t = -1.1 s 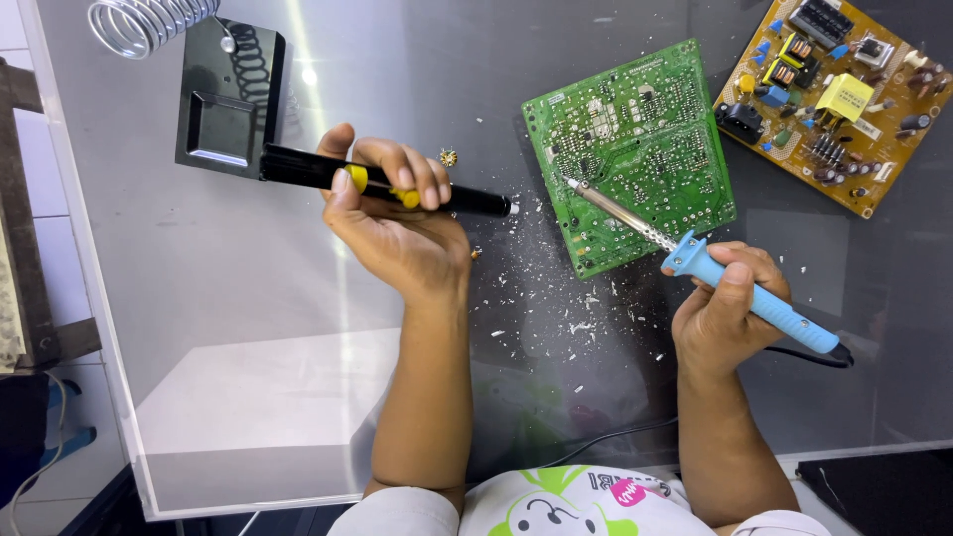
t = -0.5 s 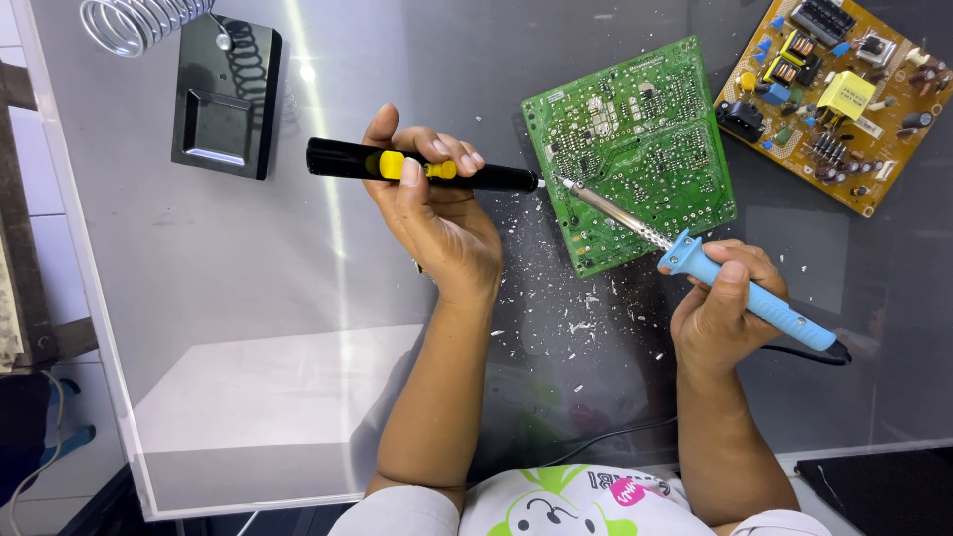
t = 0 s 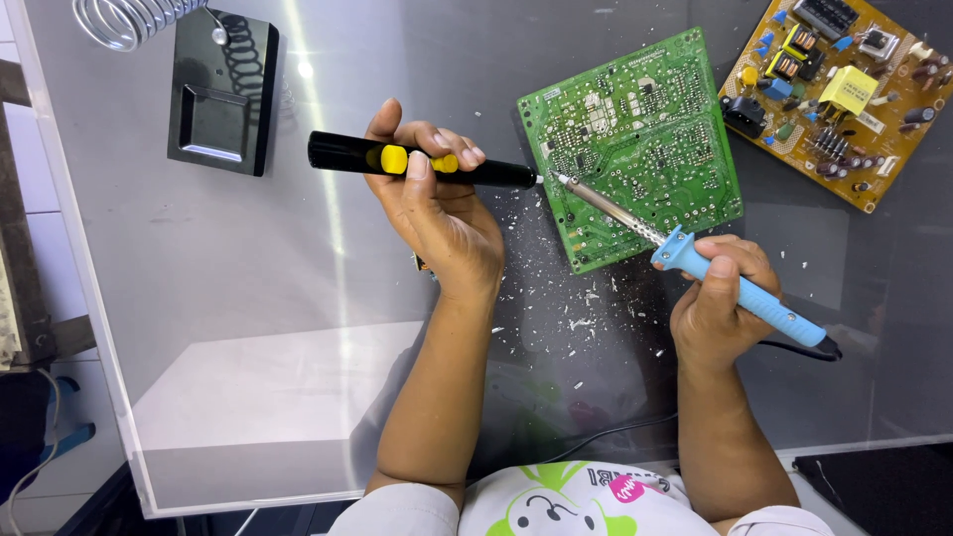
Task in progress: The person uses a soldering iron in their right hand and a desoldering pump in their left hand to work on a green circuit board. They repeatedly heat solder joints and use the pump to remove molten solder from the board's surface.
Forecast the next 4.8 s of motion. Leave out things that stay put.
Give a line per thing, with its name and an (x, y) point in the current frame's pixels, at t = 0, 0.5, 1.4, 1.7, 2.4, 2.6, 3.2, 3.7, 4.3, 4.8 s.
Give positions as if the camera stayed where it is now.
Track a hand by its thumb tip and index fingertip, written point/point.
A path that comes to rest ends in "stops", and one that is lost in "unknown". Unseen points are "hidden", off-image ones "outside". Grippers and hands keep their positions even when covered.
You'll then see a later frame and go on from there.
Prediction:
blue soldering iron: (698, 264) (681, 270) (714, 261) (726, 260) (713, 260) (714, 260) (701, 262) (685, 274) (674, 279) (733, 261)
black and yellow desoldering pump: (424, 162) (421, 164) (473, 177) (443, 179) (395, 187) (417, 173) (435, 161) (436, 167) (448, 168) (485, 176)
left hand: (418, 160)/(394, 114) (451, 146)/(402, 113) (513, 160)/(469, 117) (483, 166)/(445, 131) (361, 173)/(359, 145) (379, 169)/(394, 132) (460, 147)/(413, 120) (463, 154)/(415, 120) (486, 155)/(430, 122) (522, 163)/(479, 123)
right hand: (721, 259)/(712, 255) (699, 261)/(693, 261) (747, 256)/(726, 258) (764, 258)/(740, 254) (746, 256)/(725, 253) (745, 255)/(724, 252) (733, 260)/(717, 257) (705, 269)/(699, 268) (691, 278)/(685, 275) (770, 264)/(754, 261)

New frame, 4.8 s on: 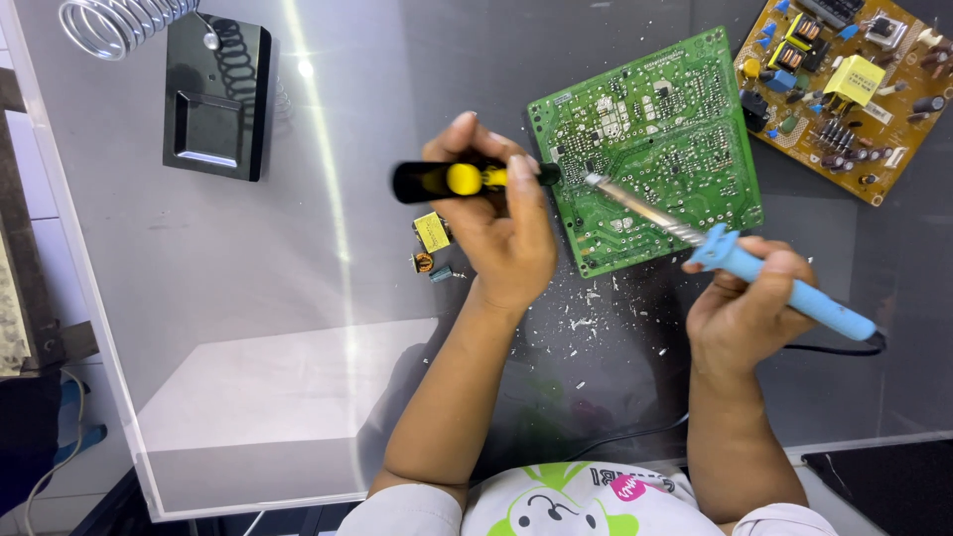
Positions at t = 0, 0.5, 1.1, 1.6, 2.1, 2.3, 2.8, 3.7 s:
blue soldering iron: (734, 258) (852, 202) (806, 80) (734, 152) (756, 183) (745, 192) (745, 209) (702, 237)
black and yellow desoldering pump: (478, 179) (398, 151) (336, 134) (341, 179) (331, 190) (339, 186) (424, 155) (788, 391)
green circuit board: (646, 153) (646, 153) (654, 152) (578, 194) stops
left hand: (515, 164)/(470, 125) (425, 135)/(349, 111) (363, 140)/(327, 82) (213, 194)/(359, 193) (318, 186)/(268, 111) (313, 182)/(279, 111) (449, 161)/(433, 115) (813, 425)/(810, 310)
right hand: (773, 260)/(756, 258) (904, 220)/(871, 194) (858, 82)/(821, 67) (786, 156)/(748, 139) (812, 197)/(775, 173) (798, 203)/(762, 182) (785, 244)/(780, 199) (702, 297)/(704, 238)

